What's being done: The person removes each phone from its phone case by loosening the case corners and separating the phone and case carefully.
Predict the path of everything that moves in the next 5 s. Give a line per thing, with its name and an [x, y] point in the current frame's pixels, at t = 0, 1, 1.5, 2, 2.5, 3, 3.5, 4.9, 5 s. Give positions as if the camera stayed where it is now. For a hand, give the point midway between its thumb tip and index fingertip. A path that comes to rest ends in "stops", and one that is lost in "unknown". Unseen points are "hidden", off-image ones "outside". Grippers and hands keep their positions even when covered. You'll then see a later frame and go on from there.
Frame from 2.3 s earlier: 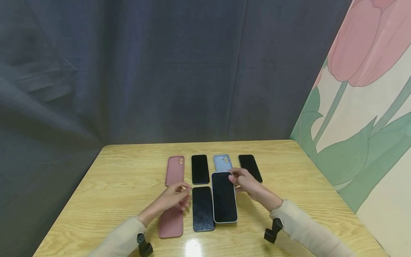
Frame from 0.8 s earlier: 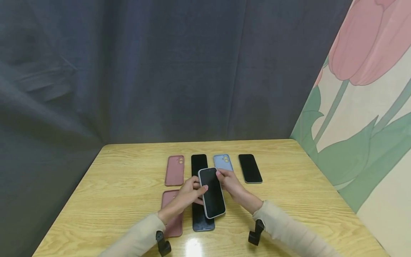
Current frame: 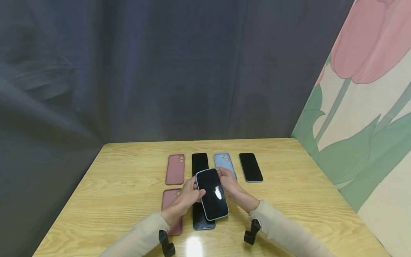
black smartphone: [212, 194] [203, 182] [206, 179] [205, 181] [203, 182] [205, 184] stops
light blue phone case: [212, 195] [203, 183] [206, 180] [205, 182] [202, 183] [203, 185] stops
left hand: [209, 183] [201, 174] [203, 175] [202, 175] [200, 177] [202, 178] stops
right hand: [220, 175] [218, 186] [222, 184] [223, 186] [219, 185] [221, 181] [221, 181] [219, 180] [218, 180]

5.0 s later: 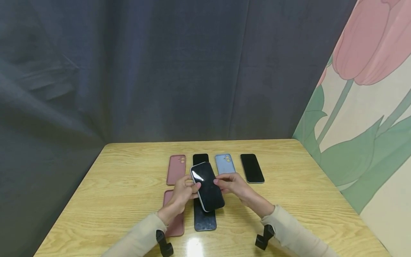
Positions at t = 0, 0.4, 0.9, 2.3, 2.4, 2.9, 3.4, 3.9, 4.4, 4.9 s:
black smartphone: [208, 186] [210, 186] [224, 188] [260, 203] [262, 204] stops
light blue phone case: [205, 187] [205, 188] [203, 189] [206, 191] [206, 191] [207, 192] [209, 196] [213, 198] [226, 202] [235, 207]
left hand: [204, 181] [203, 179] [201, 180] [204, 182] [204, 183] [205, 183] [207, 184] [213, 186] [225, 192] [232, 197]
right hand: [219, 180] [222, 180] [236, 179] [272, 194] [273, 195] [275, 198] [277, 198] [277, 190] [275, 181] [270, 181]

